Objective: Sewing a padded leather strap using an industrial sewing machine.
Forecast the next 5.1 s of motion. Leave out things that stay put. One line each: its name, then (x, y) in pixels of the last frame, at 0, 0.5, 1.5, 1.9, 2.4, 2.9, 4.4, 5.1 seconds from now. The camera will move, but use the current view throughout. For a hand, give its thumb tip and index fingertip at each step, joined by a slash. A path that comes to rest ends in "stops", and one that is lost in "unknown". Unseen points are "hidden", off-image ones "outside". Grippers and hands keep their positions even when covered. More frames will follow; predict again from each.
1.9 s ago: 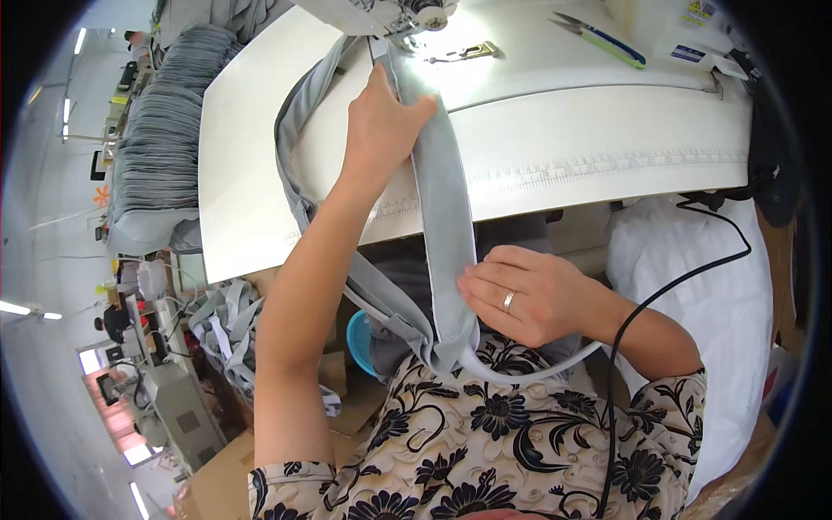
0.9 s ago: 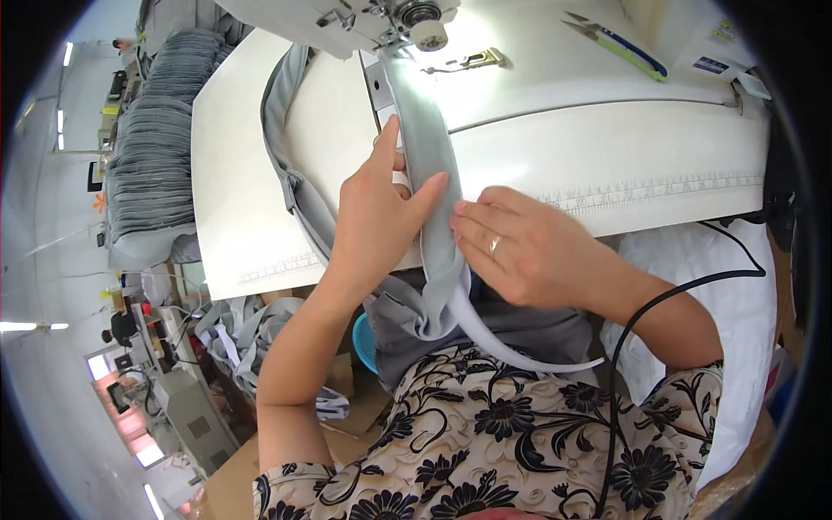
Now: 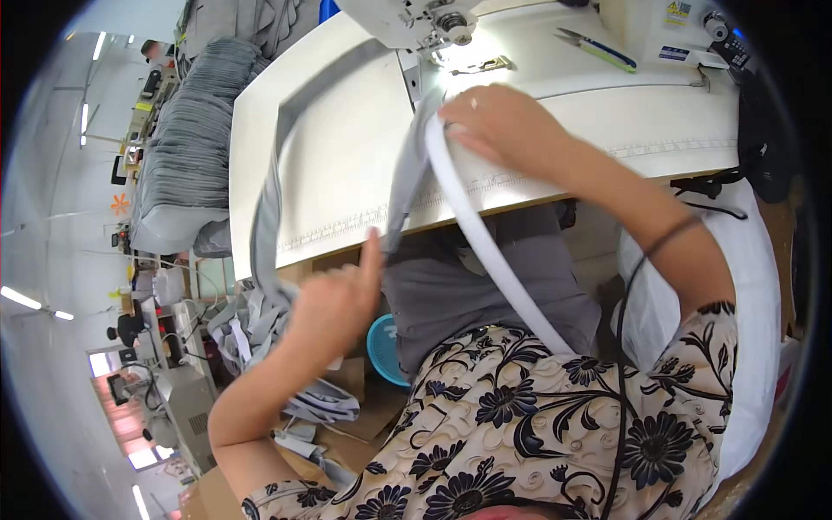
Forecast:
grey padded strap loop: (410, 175) (441, 174) (438, 171) (446, 169) (444, 171) (441, 167) (446, 178) (453, 189)
white foam strip: (491, 257) (516, 209) (526, 202) (528, 263) (521, 283) (513, 285) (504, 351) (510, 358)
left hand: (362, 287)/(369, 232) (471, 276)/(467, 247) (457, 232)/(435, 217) (467, 232)/(443, 218) (467, 229)/(457, 228) (461, 225)/(453, 226) (436, 159)/(408, 150) (452, 131)/(410, 94)
right hand: (456, 135)/(456, 125) (476, 237)/(466, 216) (491, 272)/(485, 243) (495, 202)/(495, 205) (479, 196)/(482, 192) (470, 194)/(464, 183) (487, 238)/(473, 218) (498, 244)/(484, 223)

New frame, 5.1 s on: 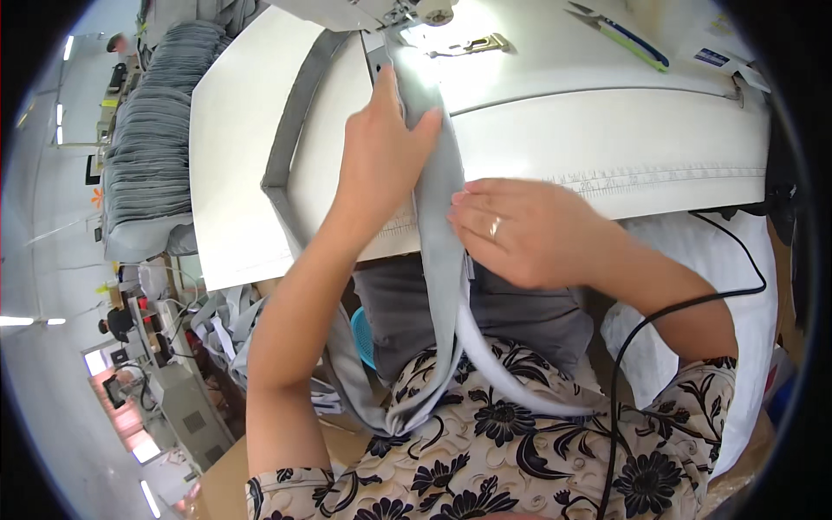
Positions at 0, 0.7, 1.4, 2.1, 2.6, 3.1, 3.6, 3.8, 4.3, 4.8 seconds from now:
grey padded strap loop: (439, 188) (439, 190) (429, 158) (436, 157) (423, 136) (413, 134) (417, 146) stops
white foam strip: (501, 380) (523, 308) (525, 234) (531, 226) (513, 224) (459, 248) (408, 241) (424, 248) (426, 251) (431, 254)
green and blue thread snips: (624, 38) (624, 38) (624, 38) (624, 38) (624, 38) (624, 38) (602, 52) (519, 169) (525, 105) (501, 219)
left hand: (438, 115)/(387, 71) (435, 119)/(391, 75) (428, 82)/(387, 52) (429, 86)/(394, 58) (434, 210)/(399, 143) (432, 240)/(416, 206) (413, 259)/(401, 227) (423, 263)/(419, 241) (425, 269)/(418, 246) (424, 276)/(421, 251)
right hand: (491, 251)/(476, 227) (481, 159)/(457, 136) (463, 105)/(449, 88) (469, 97)/(466, 91) (489, 110)/(467, 102) (476, 149)/(461, 138) (619, 64)/(607, 40) (579, 159)/(545, 132) (567, 121)/(545, 89) (540, 236)/(505, 184)

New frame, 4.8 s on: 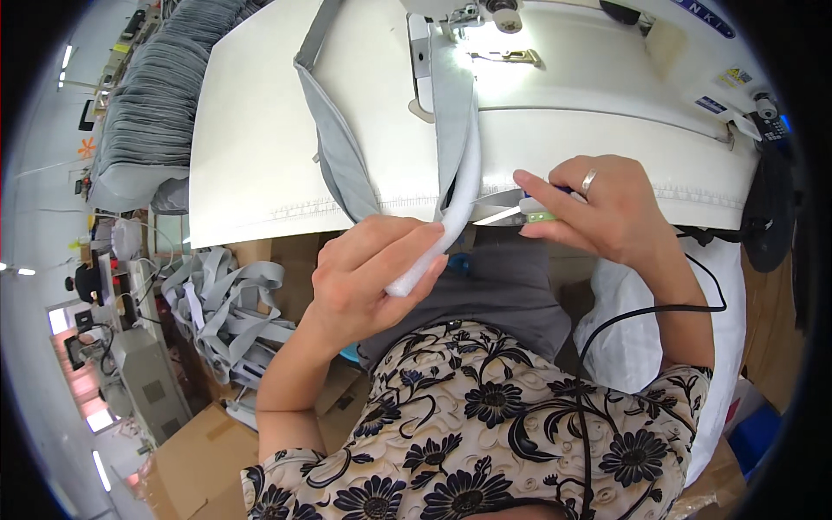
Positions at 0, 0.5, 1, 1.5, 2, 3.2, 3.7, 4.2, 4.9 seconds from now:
grey padded strap loop: (450, 136) (452, 136) (407, 243) (407, 243) (447, 145) (453, 173) (444, 164) (443, 155) (436, 154)
white foam strip: (445, 234) (456, 238) (338, 281) hidden hidden hidden hidden hidden hidden
green and blue thread snips: (523, 208) (511, 205) (564, 179) (637, 118) stops
left hand: (433, 255)/(438, 229) (450, 263)/(453, 233) (327, 296)/(333, 266) (376, 296)/(357, 273) (454, 276)/(463, 260) (456, 93)/(423, 78) (446, 80)/(411, 53) (439, 67)/(407, 46) (440, 97)/(414, 87)
right hand: (543, 236)/(522, 181) (529, 221)/(511, 176) (591, 190)/(574, 152) (550, 180)/(535, 160) (468, 217)/(459, 201) (483, 112)/(470, 95) (476, 104)/(470, 87) (476, 104)/(463, 88) (473, 117)/(463, 104)

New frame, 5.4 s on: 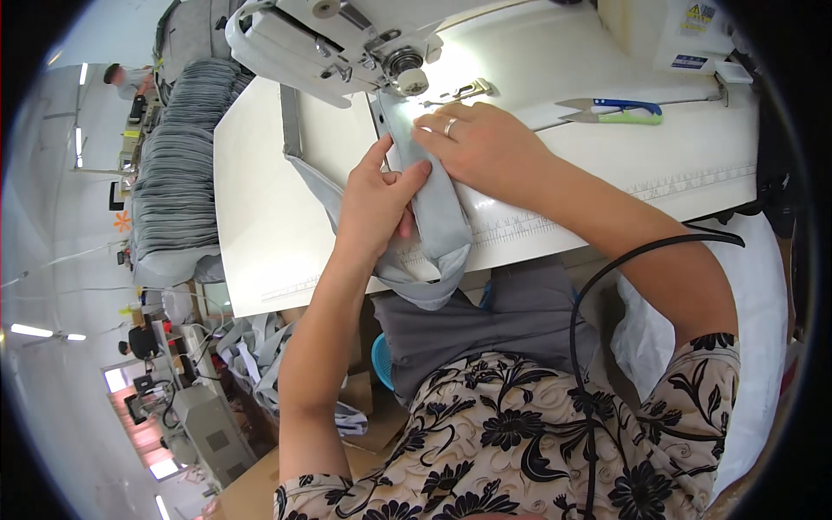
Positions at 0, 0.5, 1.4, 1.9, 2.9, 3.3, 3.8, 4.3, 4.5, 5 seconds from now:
grey padded strap loop: (441, 221) (453, 232) (428, 197) (444, 226) (432, 235) (353, 234) (323, 200) (314, 158) (308, 171) (335, 141)
left hand: (432, 165)/(401, 141) (448, 182)/(403, 144) (420, 152)/(392, 133) (449, 186)/(404, 155) (445, 180)/(402, 145) (444, 197)/(402, 149) (428, 158)/(392, 122) (409, 102)/(408, 98) (408, 110)/(403, 103) (372, 250)/(362, 218)
right hand: (445, 155)/(434, 137) (456, 152)/(447, 142) (443, 154)/(436, 146) (463, 169)/(450, 157) (476, 177)/(450, 161) (482, 200)/(457, 180) (464, 160)/(449, 151) (473, 149)/(457, 140) (470, 154)/(452, 144) (441, 188)/(401, 165)

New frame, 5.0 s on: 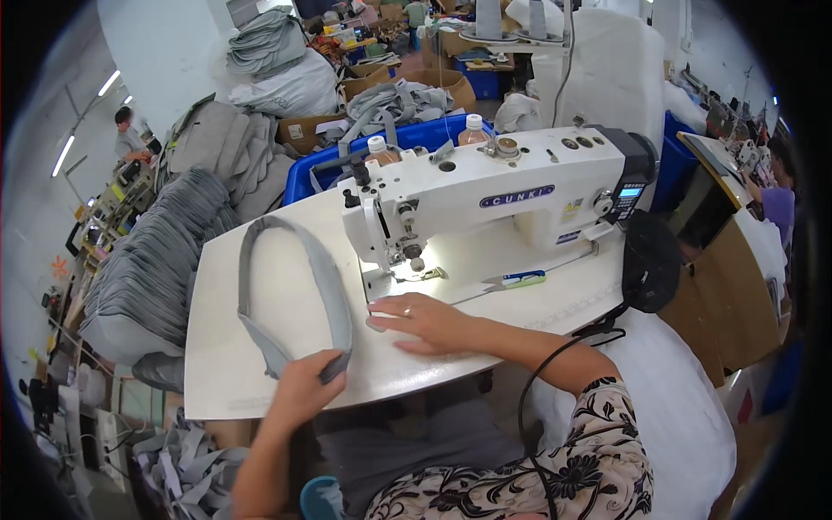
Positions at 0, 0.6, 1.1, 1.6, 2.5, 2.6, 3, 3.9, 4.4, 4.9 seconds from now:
grey padded strap loop: (328, 292) (216, 260) (297, 347) (356, 372) hidden hidden hidden hidden hidden hidden
grey strap loop with white and black tab: hidden hidden hidden hidden hidden (297, 429) (368, 440) (306, 467) (194, 497) (263, 477)
left hand: (345, 377)/(339, 354) (113, 167)/(118, 129) (199, 223)/(199, 213) (290, 373)/(302, 334) unknown
right hand: (399, 339)/(376, 319) (315, 374)/(276, 327) (372, 417)/(364, 404) (397, 384)/(398, 383) (456, 341)/(433, 327) (454, 338)/(430, 324) (402, 380)/(362, 325) (389, 426)/(362, 391) (322, 463)/(283, 440) (266, 408)/(256, 380)

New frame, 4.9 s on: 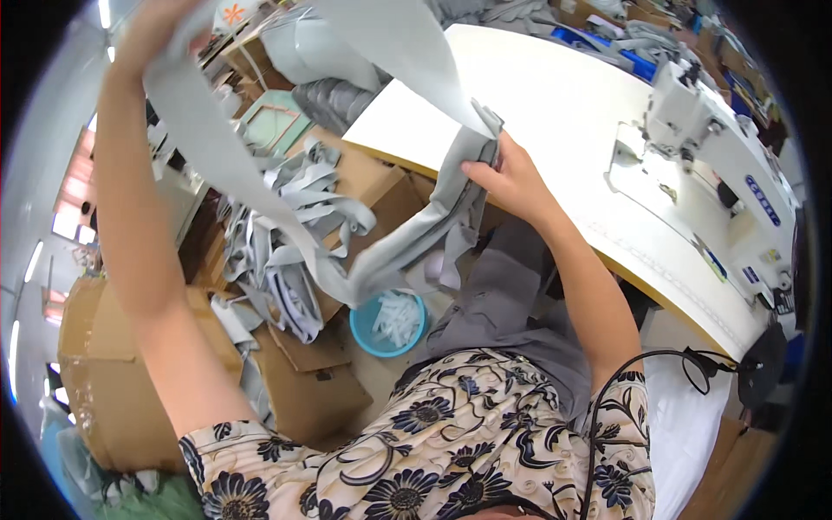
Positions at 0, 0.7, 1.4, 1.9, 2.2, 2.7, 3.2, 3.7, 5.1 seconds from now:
grey strap loop with white and black tab: (435, 214) (441, 156) (497, 169) (555, 195) (502, 155) (555, 216) (563, 219) (573, 228) (597, 199)
left hand: outside (416, 111)/(402, 106) (454, 86)/(464, 76) (556, 134)/(557, 127) (465, 55)/(462, 45) (553, 137)/(557, 154) (573, 227)/(568, 222) (569, 243)/(560, 235) (607, 194)/(586, 186)
right hand: (459, 166)/(464, 138) (446, 179)/(442, 180) (502, 206)/(492, 154) (546, 248)/(546, 236) (479, 231)/(490, 249) (539, 263)/(544, 286) (536, 292)/(539, 295) (586, 244)/(583, 243) (607, 236)/(608, 224)

